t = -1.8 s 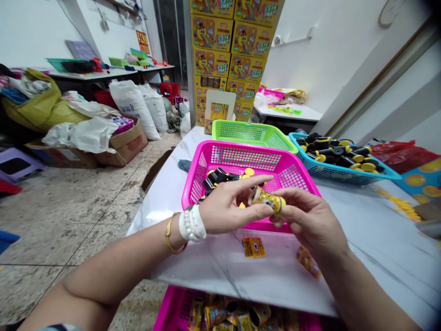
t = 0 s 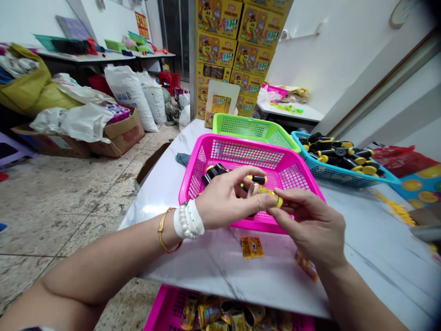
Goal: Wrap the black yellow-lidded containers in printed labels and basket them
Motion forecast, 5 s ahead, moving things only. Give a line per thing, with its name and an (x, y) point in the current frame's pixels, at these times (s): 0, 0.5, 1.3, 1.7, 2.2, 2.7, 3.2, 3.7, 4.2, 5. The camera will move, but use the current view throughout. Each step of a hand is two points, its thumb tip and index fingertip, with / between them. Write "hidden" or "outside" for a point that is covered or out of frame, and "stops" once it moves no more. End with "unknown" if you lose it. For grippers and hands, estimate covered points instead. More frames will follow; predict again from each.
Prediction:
yellow-lidded container with printed label: (269, 197) (261, 198) (269, 207) (267, 205) (267, 212) (277, 206) outside hidden hidden hidden
yellow printed label sleeve: (252, 246) (252, 246) (252, 246) (252, 246) (252, 246) (252, 246) (252, 246) (249, 247) (272, 216) (277, 207)
left hand: (273, 199)/(266, 180) (271, 206)/(272, 196) (279, 196)/(264, 200) (275, 198)/(263, 197) (286, 195)/(259, 209) (281, 182)/(256, 210) (273, 191)/(256, 201) (267, 193)/(255, 207) (282, 220)/(272, 219) (277, 203)/(267, 206)
right hand: (271, 209)/(278, 191) (268, 212)/(270, 200) (276, 210)/(278, 206) (274, 207)/(278, 203) (270, 216)/(276, 209) (287, 213)/(290, 202) (265, 318)/(254, 312) (257, 255)/(255, 261) (288, 221)/(287, 219) (282, 201)/(277, 212)

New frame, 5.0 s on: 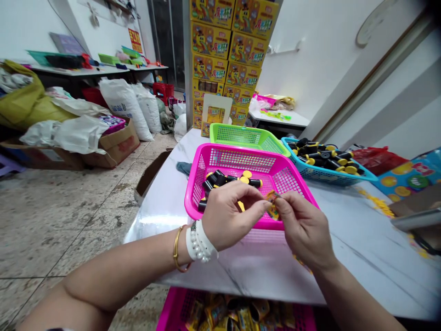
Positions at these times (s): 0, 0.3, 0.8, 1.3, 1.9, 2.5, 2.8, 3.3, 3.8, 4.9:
yellow printed label sleeve: (272, 205) (266, 200) (274, 198) (272, 198) (279, 197) (276, 197) (276, 198) (271, 200) (258, 190) (252, 184)
left hand: (272, 202)/(264, 205) (271, 212)/(266, 212) (268, 198)/(260, 211) (268, 195)/(262, 198) (271, 197)/(263, 203) (267, 199)/(267, 200) (264, 194)/(259, 196) (266, 199)/(264, 202) (255, 184)/(255, 186) (248, 182)/(249, 185)
right hand: (276, 200)/(272, 210) (277, 203)/(273, 201) (273, 191)/(272, 203) (269, 201)/(268, 199) (274, 203)/(277, 200) (273, 201)/(274, 203) (273, 202)/(274, 205) (264, 206)/(261, 208) unknown

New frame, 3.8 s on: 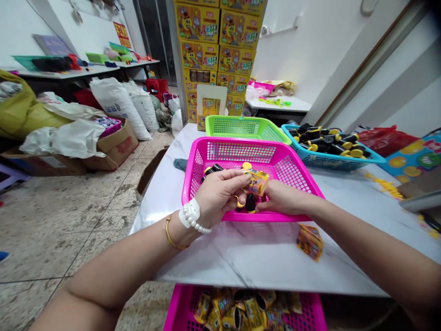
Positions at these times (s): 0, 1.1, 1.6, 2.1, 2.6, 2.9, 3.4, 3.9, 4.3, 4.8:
yellow printed label sleeve: (256, 183) (250, 177) (250, 179) (249, 182) (252, 177) (259, 184) (252, 194) (259, 196) (264, 201) (263, 195)
black yellow-lidded container: hidden hidden (275, 180) (267, 183) (267, 181) (272, 190) (256, 195) (262, 197) (269, 200) (266, 195)
left hand: (253, 176)/(253, 179) (245, 175)/(246, 178) (245, 174)/(245, 180) (245, 172)/(244, 178) (245, 171)/(245, 177) (249, 172)/(246, 180) (275, 202)/(268, 193) (273, 205)/(274, 191) (278, 208)/(281, 191) (274, 209)/(274, 192)

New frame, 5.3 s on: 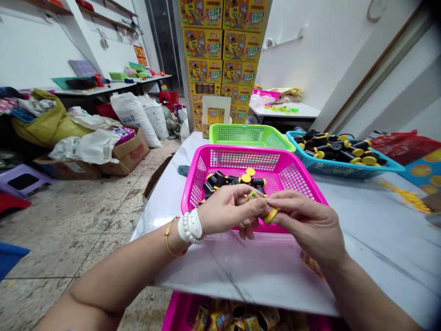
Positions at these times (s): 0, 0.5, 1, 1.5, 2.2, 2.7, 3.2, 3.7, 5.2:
yellow printed label sleeve: (262, 206) (242, 311) hidden hidden hidden hidden hidden hidden hidden
black yellow-lidded container: (265, 210) (244, 314) hidden hidden hidden hidden hidden hidden hidden
yellow printed label sleeve: hidden (308, 252) (316, 252) (281, 219) (281, 207) (281, 211) (261, 198) (254, 187) (260, 195)
black yellow-lidded container: hidden hidden hidden hidden hidden hidden hidden (263, 176) (274, 197)
left hand: (278, 203)/(263, 212) (277, 209)/(264, 212) (270, 213)/(266, 214) (290, 239)/(279, 226) (266, 204)/(267, 215) (266, 205)/(264, 212) (260, 197)/(258, 201) (245, 183)/(244, 185) (253, 186)/(251, 194)
right hand: (269, 216)/(269, 201) outside (323, 258)/(320, 256) (296, 236)/(295, 225) (284, 200)/(281, 213) (288, 209)/(284, 222) (269, 187)/(268, 199) (265, 182)/(264, 177) (276, 204)/(277, 191)

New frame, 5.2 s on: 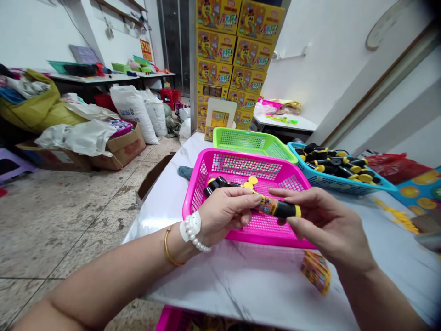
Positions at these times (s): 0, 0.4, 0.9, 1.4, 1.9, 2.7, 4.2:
yellow printed label sleeve: (267, 206) (272, 206) (263, 215) (270, 218) (267, 212) (271, 218) hidden
black yellow-lidded container: (285, 211) (287, 211) (276, 220) (274, 218) (271, 213) (274, 220) hidden
left hand: (264, 197)/(261, 205) (266, 197)/(263, 204) (281, 223)/(273, 210) (276, 212)/(266, 210) (275, 219)/(270, 207) (278, 229)/(278, 212) (282, 236)/(278, 242)
right hand: (286, 218)/(289, 204) (283, 222)/(294, 209) (276, 231)/(287, 209) (278, 224)/(281, 204) (280, 226)/(284, 206) (279, 232)/(284, 217) (318, 271)/(314, 273)

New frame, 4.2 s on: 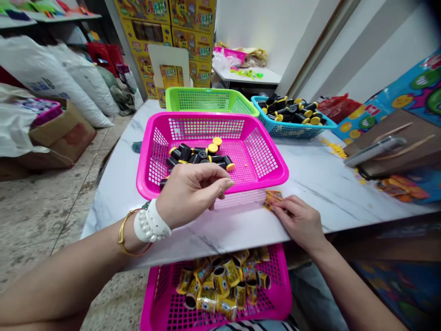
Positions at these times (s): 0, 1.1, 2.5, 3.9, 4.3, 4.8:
yellow printed label sleeve: (273, 200) (225, 160) (226, 164) (208, 153) (215, 147) (204, 148)
black yellow-lidded container: hidden hidden hidden (240, 159) (234, 160) (232, 147)
left hand: (232, 185)/(230, 191) (216, 153)/(213, 169) (220, 160)/(215, 164) (206, 155)/(194, 148) (215, 158)/(202, 159) (205, 146)/(201, 154)
right hand: (273, 205)/(271, 208) (234, 151)/(237, 169) (233, 162)/(233, 176) (237, 159)/(234, 154) (217, 152)/(222, 163) (226, 150)/(221, 133)

